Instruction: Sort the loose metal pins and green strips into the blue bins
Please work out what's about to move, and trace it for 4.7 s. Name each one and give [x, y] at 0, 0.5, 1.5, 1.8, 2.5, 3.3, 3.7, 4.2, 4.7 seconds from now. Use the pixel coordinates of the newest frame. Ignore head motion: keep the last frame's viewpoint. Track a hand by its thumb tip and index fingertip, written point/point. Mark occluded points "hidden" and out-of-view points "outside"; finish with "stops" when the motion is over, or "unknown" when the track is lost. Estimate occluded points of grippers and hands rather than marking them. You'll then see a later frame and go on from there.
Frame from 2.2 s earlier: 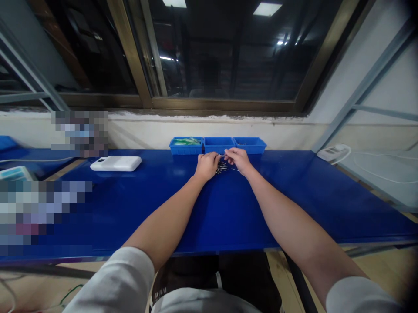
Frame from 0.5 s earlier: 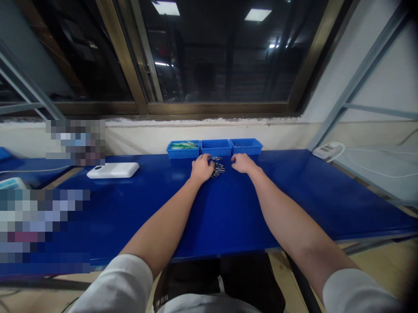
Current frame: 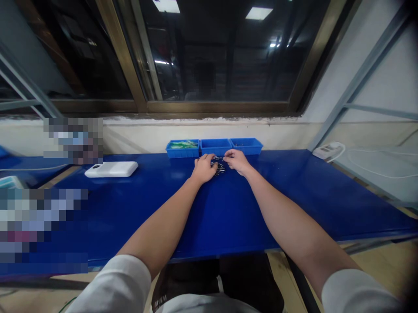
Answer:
thin metal pin: hidden hidden hidden hidden hidden [218, 156] [219, 158] [226, 149] hidden
left hand: [216, 163]/[216, 156] [217, 159]/[219, 158] [214, 161]/[210, 157] [224, 168]/[215, 160] [227, 172]/[225, 162] [218, 161]/[220, 160] [217, 159]/[218, 161] [215, 157]/[215, 155] [211, 160]/[212, 155]
right hand: [221, 159]/[224, 157] [220, 152]/[222, 162] [238, 147]/[239, 142] [237, 149]/[239, 143] [222, 166]/[221, 165] [218, 155]/[222, 166] [223, 149]/[221, 159] [246, 139]/[230, 148] [254, 139]/[242, 141]

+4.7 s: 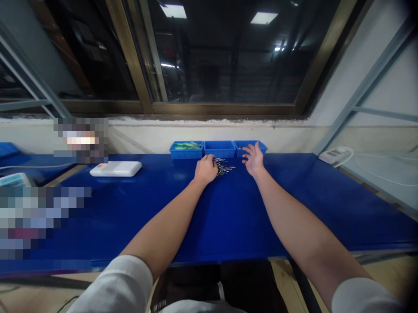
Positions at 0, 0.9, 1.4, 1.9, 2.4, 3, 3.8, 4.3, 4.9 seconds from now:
thin metal pin: hidden hidden hidden hidden [222, 159] [228, 152] hidden hidden hidden
left hand: [214, 162]/[216, 157] [230, 172]/[222, 163] [229, 171]/[221, 163] [225, 166]/[224, 162] [221, 162]/[222, 163] [219, 162]/[218, 157] [223, 166]/[218, 162] [229, 174]/[219, 162] [231, 175]/[221, 159]
right hand: [258, 142]/[246, 143] [225, 164]/[224, 166] [228, 167]/[227, 166] [225, 160]/[226, 165] [223, 157]/[227, 165] [234, 151]/[234, 152] [247, 148]/[246, 149] unknown

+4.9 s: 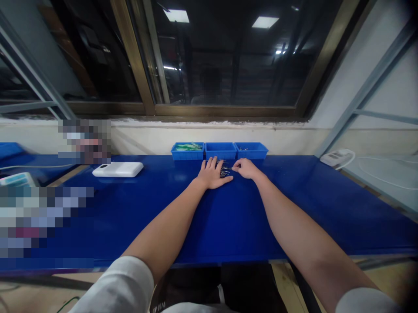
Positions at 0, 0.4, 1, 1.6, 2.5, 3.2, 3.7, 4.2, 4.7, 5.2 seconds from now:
thin metal pin: [231, 169] [228, 166] [225, 160] [242, 151] hidden hidden hidden hidden hidden hidden
left hand: [232, 177]/[222, 161] [227, 167]/[224, 161] [221, 163]/[223, 163] [218, 163]/[216, 158] [221, 166]/[218, 160] [229, 174]/[223, 163] [229, 173]/[226, 164] [223, 164]/[225, 161] [221, 163]/[224, 162] [215, 163]/[215, 158]
right hand: [233, 169]/[233, 170] [227, 162]/[226, 163] [226, 159]/[227, 160] [242, 151]/[241, 150] [236, 157]/[240, 146] [224, 168]/[223, 164] [225, 165]/[222, 167] [224, 159]/[226, 159] [227, 159]/[228, 160] [246, 153]/[248, 145]

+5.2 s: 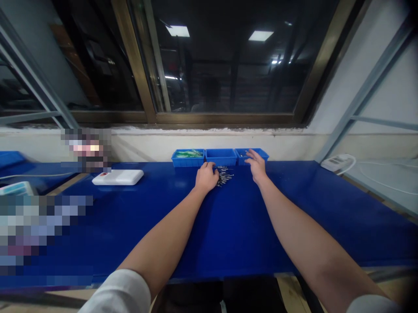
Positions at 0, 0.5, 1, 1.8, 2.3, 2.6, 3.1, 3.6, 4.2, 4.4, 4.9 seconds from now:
left hand: [216, 170]/[216, 165] [231, 183]/[219, 169] [230, 182]/[220, 171] [229, 180]/[221, 169] [221, 172]/[224, 173] [220, 171]/[223, 172] [221, 172]/[218, 167] [228, 181]/[222, 169] [228, 181]/[218, 168] [228, 181]/[219, 168] [230, 182]/[227, 172]
right hand: [247, 159]/[248, 151] [232, 172]/[230, 169] [230, 177]/[229, 176] [229, 172]/[229, 175] [225, 165]/[225, 170] [227, 165]/[225, 169] [227, 159]/[223, 154] [224, 172]/[223, 169] stops

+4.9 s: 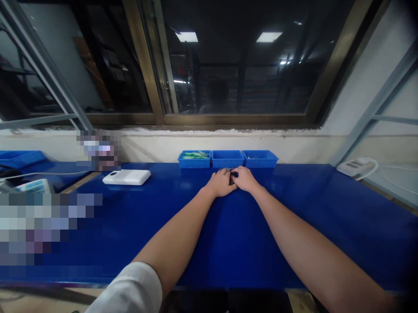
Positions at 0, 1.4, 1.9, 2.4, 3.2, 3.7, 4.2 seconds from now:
left hand: [237, 185]/[233, 174] [229, 170]/[232, 172] [228, 169]/[229, 166] [230, 176]/[225, 167] [239, 181]/[226, 168] [232, 171]/[233, 174] [233, 169]/[233, 167]
right hand: [231, 176]/[230, 174] [232, 168]/[233, 168] [238, 167]/[236, 166] [251, 166]/[251, 153] [236, 174]/[235, 176] [233, 166]/[235, 175] [238, 164]/[236, 166]

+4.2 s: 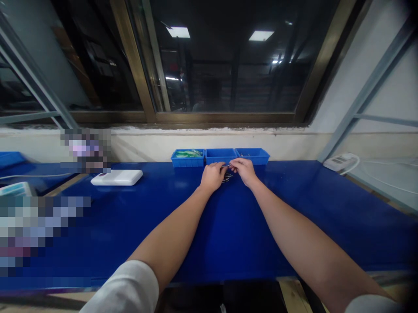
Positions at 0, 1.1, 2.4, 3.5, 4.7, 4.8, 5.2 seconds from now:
right hand: [231, 162]/[230, 164] [241, 164]/[243, 150] [229, 165]/[229, 171] [242, 163]/[247, 150] [228, 165]/[226, 169] stops

